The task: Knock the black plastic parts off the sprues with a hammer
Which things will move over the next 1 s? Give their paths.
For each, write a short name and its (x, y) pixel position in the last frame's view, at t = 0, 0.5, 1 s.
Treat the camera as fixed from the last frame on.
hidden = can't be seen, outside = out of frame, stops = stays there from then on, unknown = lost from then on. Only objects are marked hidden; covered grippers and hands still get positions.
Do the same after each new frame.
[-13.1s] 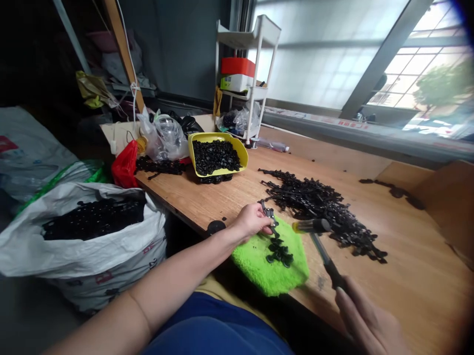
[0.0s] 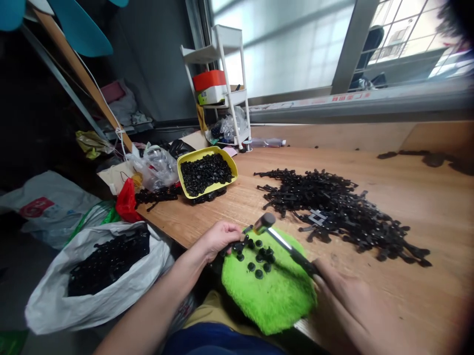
mallet hammer with black grip: (289, 249) (293, 248) (298, 246)

